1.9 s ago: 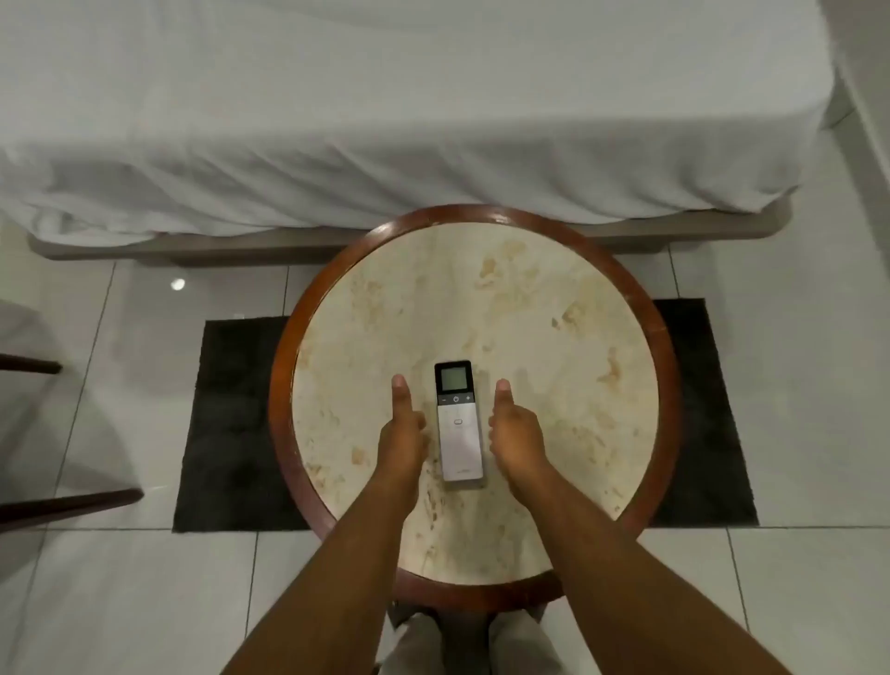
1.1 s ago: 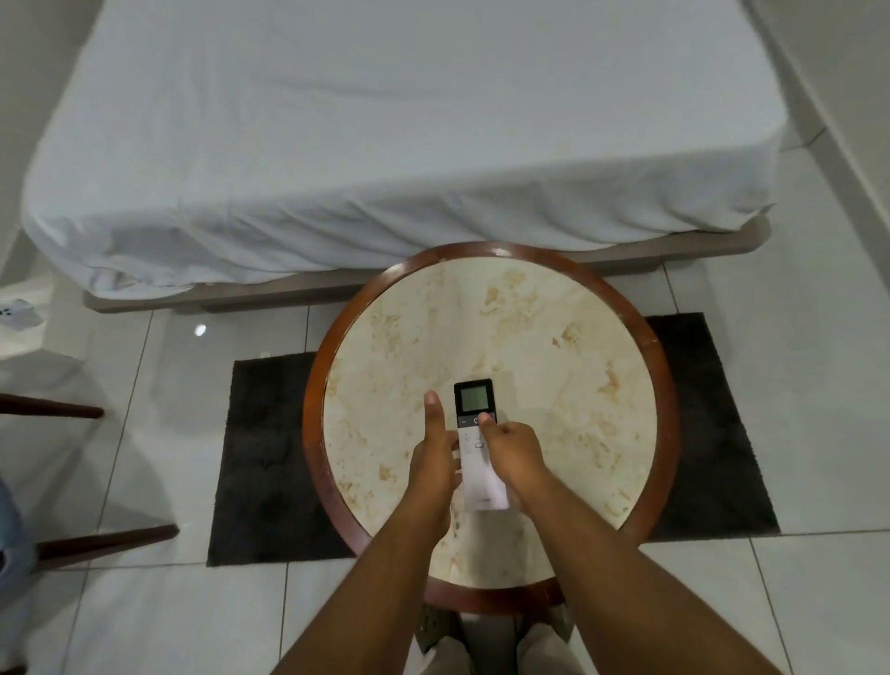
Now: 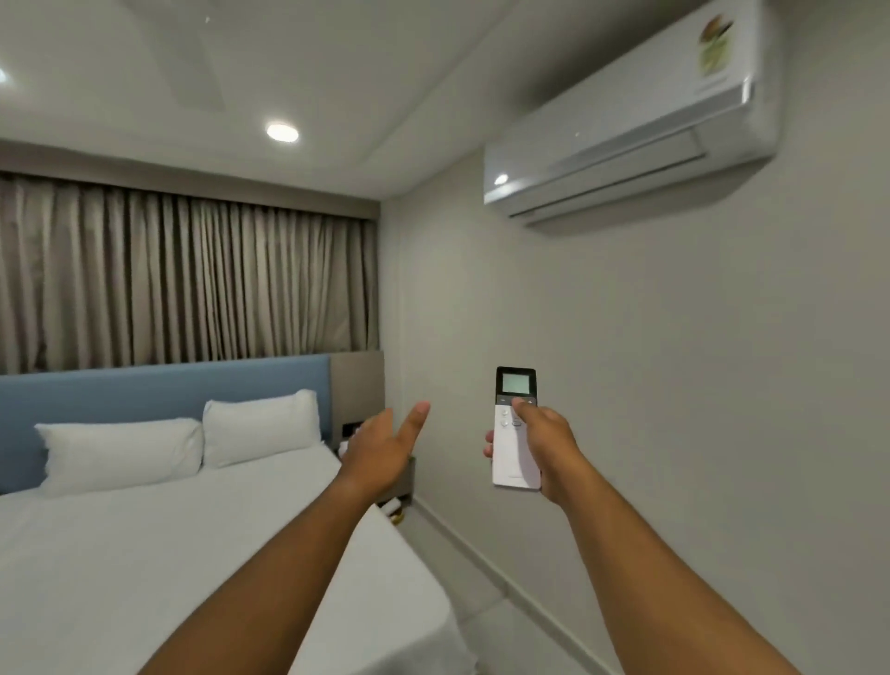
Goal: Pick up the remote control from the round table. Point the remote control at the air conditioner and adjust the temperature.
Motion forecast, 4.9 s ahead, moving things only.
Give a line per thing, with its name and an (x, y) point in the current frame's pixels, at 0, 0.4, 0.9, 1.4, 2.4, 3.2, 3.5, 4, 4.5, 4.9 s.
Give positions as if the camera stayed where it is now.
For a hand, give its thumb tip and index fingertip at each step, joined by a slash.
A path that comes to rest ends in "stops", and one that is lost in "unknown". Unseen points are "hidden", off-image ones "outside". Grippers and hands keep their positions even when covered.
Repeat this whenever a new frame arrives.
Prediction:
white and black remote control: (516, 427) (617, 316) (669, 278) (662, 264) (652, 267) (656, 271) (649, 276) (642, 275) (638, 270) (633, 266)
left hand: (431, 399)/(407, 411) (533, 321)/(478, 263) (585, 278)/(521, 208) (571, 278)/(508, 209) (552, 272)/(492, 205) (557, 274)/(495, 207) (555, 277)/(494, 209) (549, 275)/(486, 211) (541, 273)/(479, 209) (536, 271)/(474, 205)
right hand: (516, 402)/(509, 416) (618, 285)/(603, 304) (667, 244)/(654, 268) (660, 231)/(646, 251) (649, 254)/(635, 254) (653, 259)/(643, 258) (646, 261)/(637, 260) (638, 258)/(633, 258) (635, 255)/(627, 253) (631, 250)/(623, 250)

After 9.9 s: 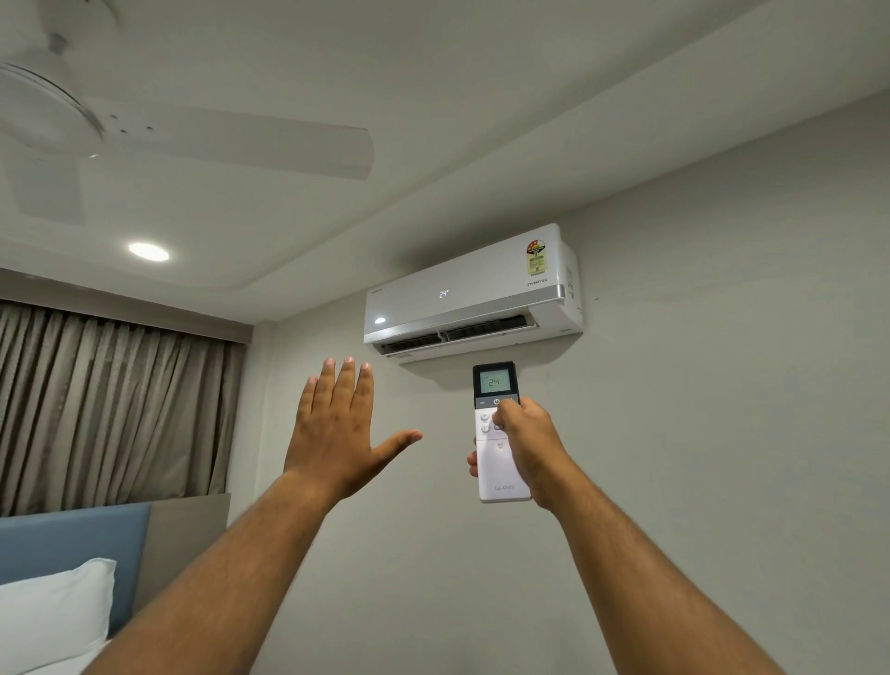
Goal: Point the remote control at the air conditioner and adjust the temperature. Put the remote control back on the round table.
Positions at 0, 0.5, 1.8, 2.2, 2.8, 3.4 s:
white and black remote control: (499, 431) (493, 436) (206, 549) outside outside hidden
left hand: (414, 431)/(361, 361) (406, 435)/(352, 366) (170, 534)/(183, 538) outside outside unknown
right hand: (496, 418)/(491, 416) (489, 421)/(485, 420) (224, 528)/(199, 541) (77, 645)/(46, 663) outside unknown

